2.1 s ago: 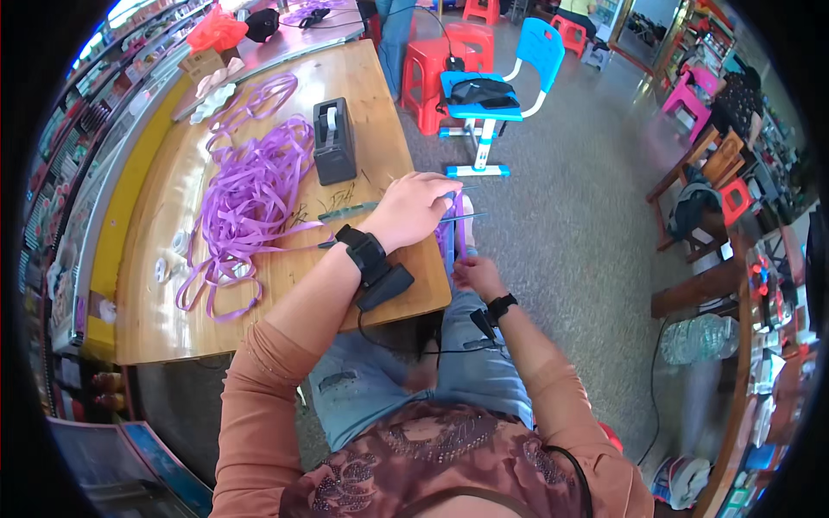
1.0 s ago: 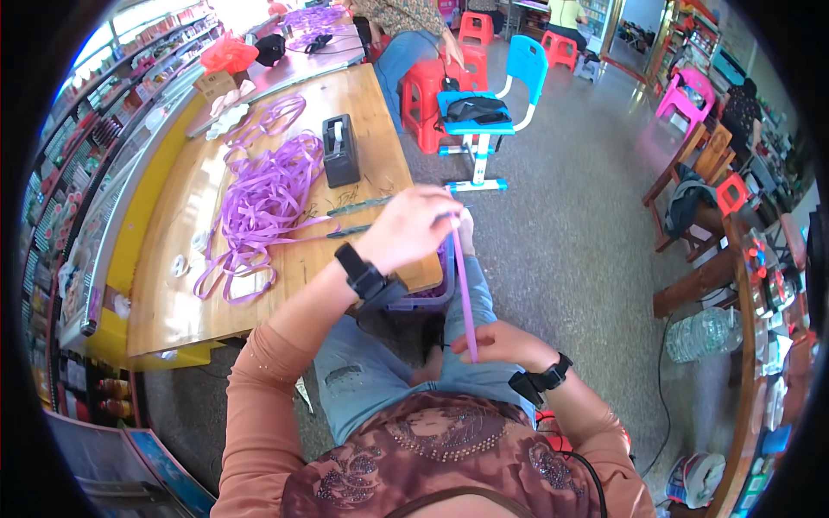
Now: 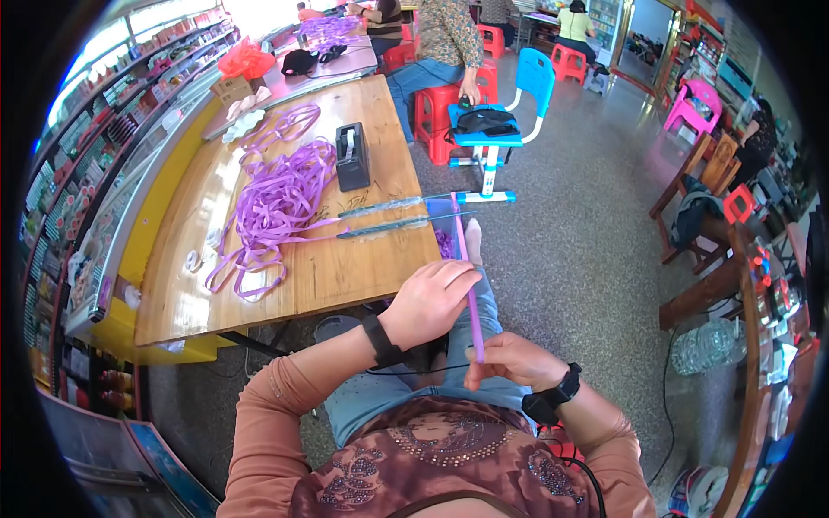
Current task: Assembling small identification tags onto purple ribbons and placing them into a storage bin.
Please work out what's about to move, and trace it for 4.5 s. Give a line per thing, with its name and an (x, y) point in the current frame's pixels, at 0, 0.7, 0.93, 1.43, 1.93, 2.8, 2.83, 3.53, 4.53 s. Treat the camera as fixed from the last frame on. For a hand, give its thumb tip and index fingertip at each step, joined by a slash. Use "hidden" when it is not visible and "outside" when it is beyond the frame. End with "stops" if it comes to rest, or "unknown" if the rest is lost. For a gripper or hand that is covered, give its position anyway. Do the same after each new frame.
purple ribbon strip: (470, 291) (480, 281) (482, 286) (483, 294) (485, 301) (466, 260) (465, 260) (467, 248) (460, 210)
left hand: (463, 298)/(478, 276) (472, 296)/(483, 283) (472, 297)/(484, 285) (471, 301)/(484, 287) (471, 303)/(482, 291) (465, 313)/(475, 303) (465, 314)/(474, 304) (471, 304)/(476, 291) (454, 193)/(459, 194)
right hand: (471, 351)/(470, 374) (495, 337)/(494, 367) (489, 345)/(482, 370) (494, 336)/(484, 346) (505, 322)/(491, 327) (479, 269)/(463, 260) (479, 269)/(462, 259) (477, 241)/(462, 233) (452, 186)/(453, 191)

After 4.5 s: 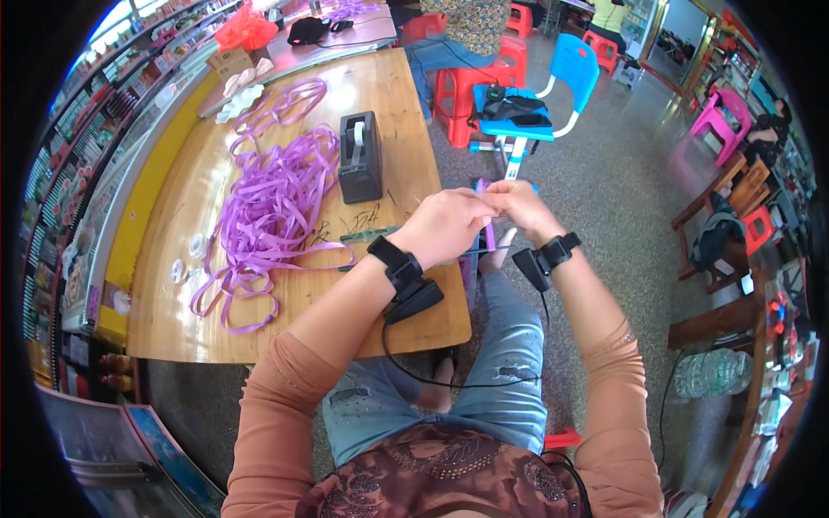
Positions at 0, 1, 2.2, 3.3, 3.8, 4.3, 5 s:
purple ribbon strip: (488, 231) (486, 234) (495, 281) (492, 281) stops
left hand: (486, 216)/(491, 216) (482, 215)/(478, 214) (481, 235)/(484, 214) (488, 255)/(482, 216) (491, 236)/(481, 217) (489, 232)/(480, 217) (493, 249)/(482, 217)
right hand: (480, 197)/(481, 202) (477, 251)/(470, 240) (495, 347)/(495, 339) (490, 347)/(489, 338) stops

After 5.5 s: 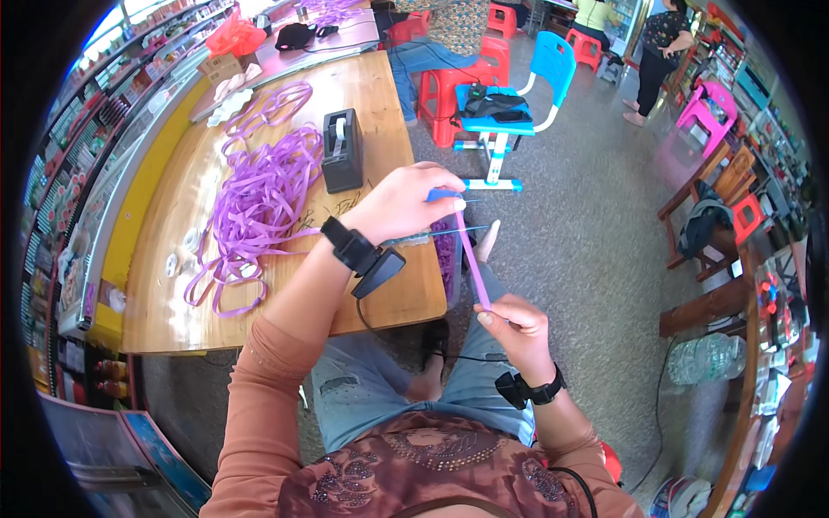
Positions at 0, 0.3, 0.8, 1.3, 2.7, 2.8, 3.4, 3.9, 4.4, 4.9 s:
purple ribbon strip: (471, 260) (476, 274) (488, 270) (464, 237) (459, 214) (460, 217) (461, 222) (459, 221) (461, 224) (458, 236)
left hand: (459, 209)/(458, 189) (460, 259)/(466, 246) (468, 273)/(479, 259) (455, 290)/(472, 278) (451, 201)/(453, 196) (455, 205)/(456, 201) (459, 199)/(445, 204) (458, 199)/(441, 208) (459, 202)/(442, 211) (447, 237)/(460, 230)
right hand: (480, 319)/(476, 310) (480, 314)/(475, 300) (482, 290)/(480, 268) (475, 304)/(472, 287) (450, 193)/(459, 195) (452, 192)/(459, 197) (467, 230)/(457, 217) (460, 243)/(452, 248) stops

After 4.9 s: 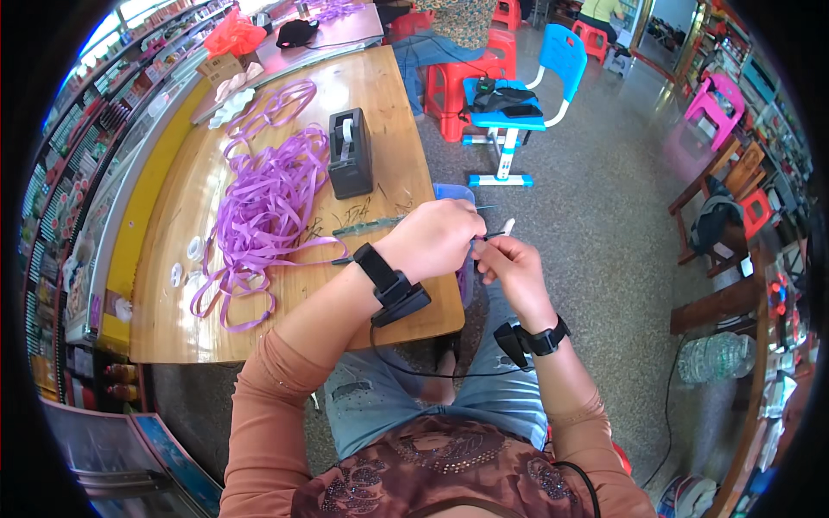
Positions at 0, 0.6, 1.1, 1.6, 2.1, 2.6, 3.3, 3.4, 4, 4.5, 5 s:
purple ribbon strip: (474, 242) hidden hidden hidden hidden hidden (475, 223) (474, 224) (475, 234) stops
small piece of clear tape: hidden hidden hidden (359, 136) (353, 162) (363, 190) (482, 218) (479, 222) (471, 226) stops
left hand: (463, 244)/(477, 236) (478, 237)/(476, 236) (488, 227)/(487, 226) (501, 212)/(514, 199) (506, 224)/(520, 208) (506, 227)/(514, 221) (476, 250)/(473, 245) (476, 254)/(472, 249) stops
right hand: (480, 247)/(475, 255) (518, 210)/(505, 217) (386, 145)/(393, 152) (361, 139)/(369, 145) (357, 170)/(367, 177) (365, 187)/(376, 193) (487, 218)/(492, 219) (484, 220)/(489, 222) (478, 221)/(482, 219) (480, 223)/(484, 221) (480, 223)/(493, 215)

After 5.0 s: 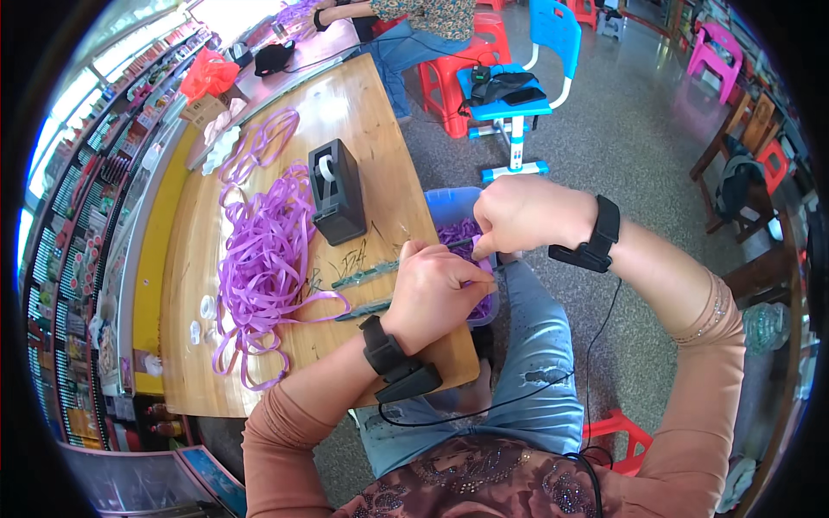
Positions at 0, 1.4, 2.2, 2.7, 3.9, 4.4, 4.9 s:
right hand: (488, 249)/(502, 237) (507, 231)/(513, 254) (492, 244)/(486, 256) (499, 248)/(487, 256) (486, 253)/(468, 253) (499, 236)/(473, 250) (491, 238)/(499, 247)

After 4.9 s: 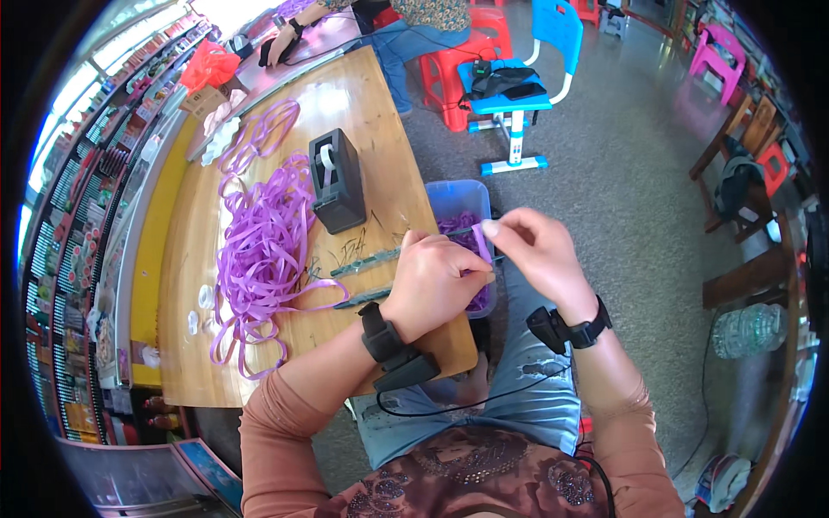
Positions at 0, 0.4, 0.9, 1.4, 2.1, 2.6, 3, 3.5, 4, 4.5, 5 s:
purple ribbon strip: (482, 243) (484, 243) (483, 242) (482, 242) (539, 260) (505, 275) (507, 276) (503, 281) (489, 287) (490, 269) hidden
left hand: (487, 279)/(483, 275) (487, 275)/(483, 273) (488, 273)/(483, 273) (487, 271)/(482, 272) (487, 247)/(492, 231) (504, 258)/(508, 254) (501, 257)/(506, 257) (498, 278)/(502, 280) (487, 281)/(500, 276) (480, 265)/(496, 257) (464, 235)/(477, 236)
right hand: (492, 228)/(500, 237) (485, 230)/(493, 234) (494, 236)/(488, 243) (487, 224)/(481, 238) (530, 249)/(524, 260) (497, 287)/(490, 287) (504, 291)/(494, 292) (506, 296)/(492, 300) (497, 299)/(480, 305) (507, 285)/(488, 294) (518, 329)/(524, 337)

